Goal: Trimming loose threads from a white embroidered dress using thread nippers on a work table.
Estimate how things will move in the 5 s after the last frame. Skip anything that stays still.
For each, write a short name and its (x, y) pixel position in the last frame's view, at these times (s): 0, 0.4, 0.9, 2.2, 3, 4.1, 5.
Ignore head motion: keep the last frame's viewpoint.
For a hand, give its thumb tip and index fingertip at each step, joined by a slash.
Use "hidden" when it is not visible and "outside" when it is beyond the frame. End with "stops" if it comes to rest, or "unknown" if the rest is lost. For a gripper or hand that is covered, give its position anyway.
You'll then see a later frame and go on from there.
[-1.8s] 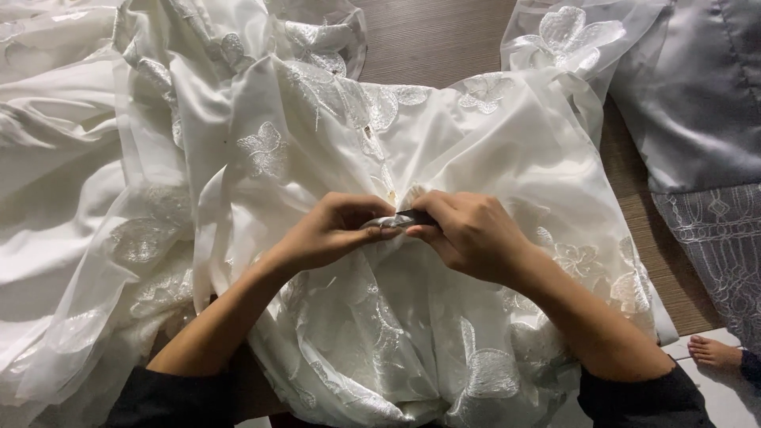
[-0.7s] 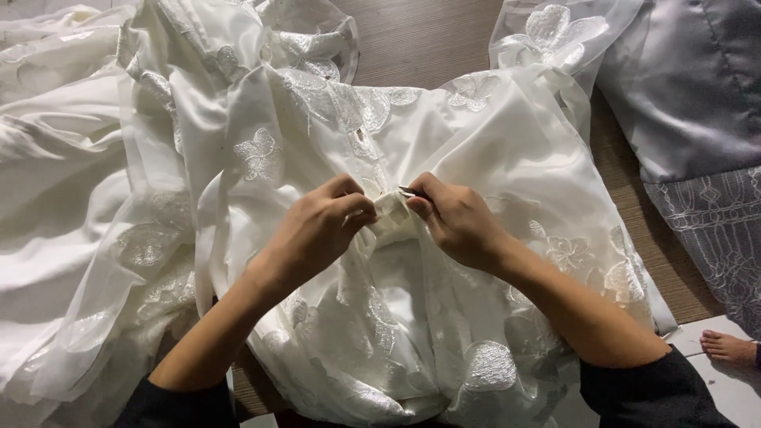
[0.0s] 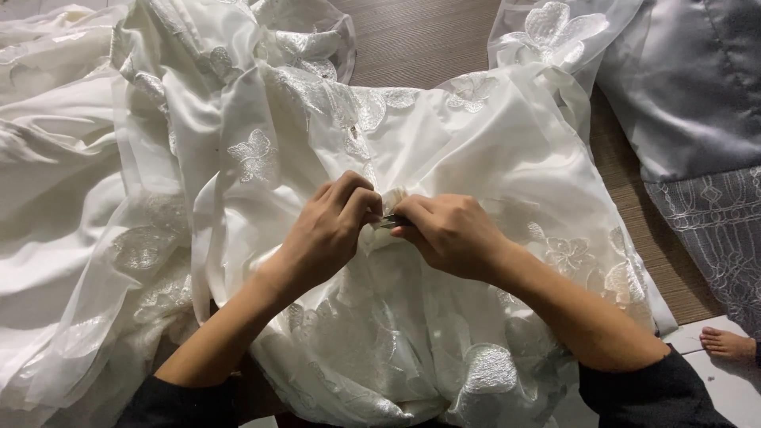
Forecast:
thread nippers: (395, 221) (390, 225) (395, 219) (387, 222) (427, 199) hidden (393, 236)
left hand: (381, 211)/(373, 211) (383, 215)/(376, 214) (382, 213)/(377, 212) (383, 215)/(378, 215) (360, 216)/(355, 211) (378, 215)/(374, 230) (360, 236)/(367, 239)
right hand: (396, 225)/(401, 218) (389, 232)/(396, 225) (393, 226)/(398, 217) (380, 227)/(392, 217) (412, 217)/(420, 185) (380, 233)/(383, 228) (385, 251)/(392, 229)

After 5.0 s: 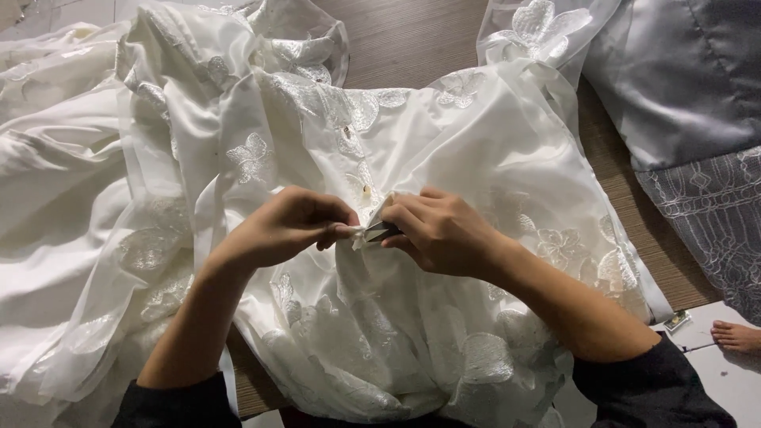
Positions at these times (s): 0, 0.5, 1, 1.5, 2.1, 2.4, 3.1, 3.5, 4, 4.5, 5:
white embroidered dress: (383, 258) (383, 258) (383, 258) (384, 257) (383, 257) (381, 244) (377, 246) (368, 236) (382, 233) (393, 228) (382, 225)
thread nippers: (384, 231) (376, 234) (395, 222) (388, 228) (384, 219) (439, 254) (405, 251) (400, 336) (431, 229) (429, 237) (417, 241)
left hand: (352, 231)/(359, 234) (361, 226)/(374, 238) (361, 227)/(378, 236) (360, 228)/(378, 232) (356, 221)/(370, 227) (322, 189)/(338, 188) (336, 242)/(335, 240) (357, 226)/(350, 214) (348, 256)/(361, 236) (380, 261)/(381, 267) (366, 238)/(366, 238)
right hand: (377, 245)/(383, 223) (373, 243)/(383, 230) (385, 236)/(393, 218) (386, 238)/(395, 226) (382, 233)/(390, 223) (422, 288)/(403, 247) (412, 241)/(398, 241) (391, 316)/(382, 329) (423, 246)/(417, 217) (422, 252)/(422, 221) (415, 258)/(415, 237)

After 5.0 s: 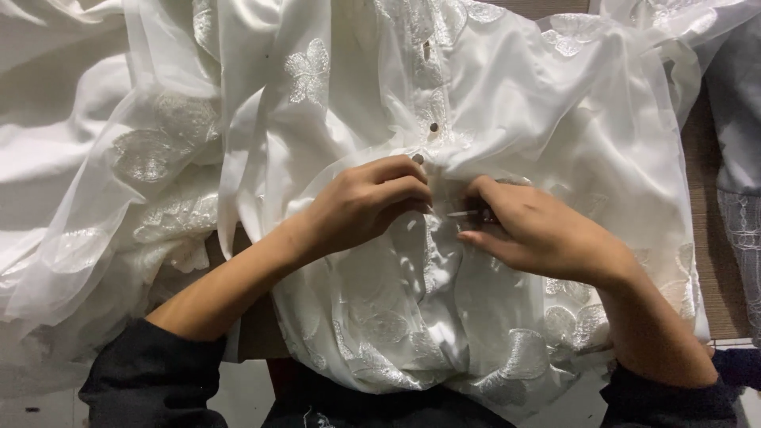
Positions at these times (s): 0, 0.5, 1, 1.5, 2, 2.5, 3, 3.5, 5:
white embroidered dress: (445, 190) (439, 177) (438, 175) (442, 184) (444, 184) (449, 190) (445, 189) (444, 187) (446, 198)
thread nippers: (476, 215) (448, 208) (443, 209) (462, 221) (451, 218) (489, 222) (480, 221) (461, 211) (471, 180)
left hand: (430, 202)/(430, 204) (435, 203)/(431, 207) (436, 208)/(426, 214) (440, 210)/(430, 215) (438, 204)/(433, 212) (422, 208)/(426, 198) (427, 228)/(429, 223) (431, 193)/(422, 195) (429, 223)/(432, 219)
right hand: (469, 235)/(472, 210) (447, 215)/(444, 203) (447, 206)/(436, 195) (466, 227)/(461, 222) (458, 228)/(435, 213) (492, 239)/(482, 234) (476, 232)/(488, 231) (463, 222)/(461, 211) (461, 188)/(463, 186)

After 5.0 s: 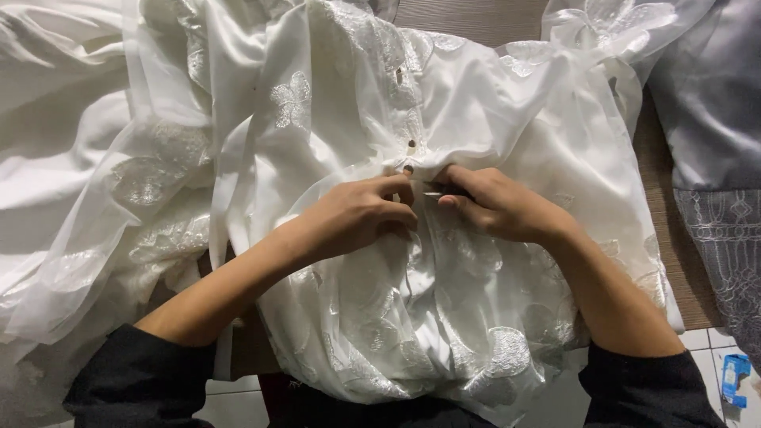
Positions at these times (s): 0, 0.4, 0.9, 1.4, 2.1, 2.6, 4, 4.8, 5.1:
white embroidered dress: (422, 208) (419, 197) (417, 186) (418, 185) (413, 199) (417, 200) (407, 205) stops
thread nippers: (444, 190) (439, 211) (421, 211) (419, 208) (439, 223) (437, 201) (417, 194) (431, 186) (430, 190)
left hand: (408, 232)/(410, 228) (406, 214)/(404, 211) (405, 200)/(399, 203) (407, 198)/(398, 199) (365, 312)/(346, 307) (406, 205)/(402, 202) (393, 254)/(390, 268) (379, 236)/(367, 239) (367, 257)/(360, 249)
right hand: (434, 197)/(437, 196) (434, 213)/(437, 213) (420, 216)/(421, 208) (428, 208)/(417, 195) (440, 227)/(440, 231) (434, 212)/(445, 207) (421, 207)/(424, 200) (425, 194)/(425, 187) (427, 198)/(424, 191)

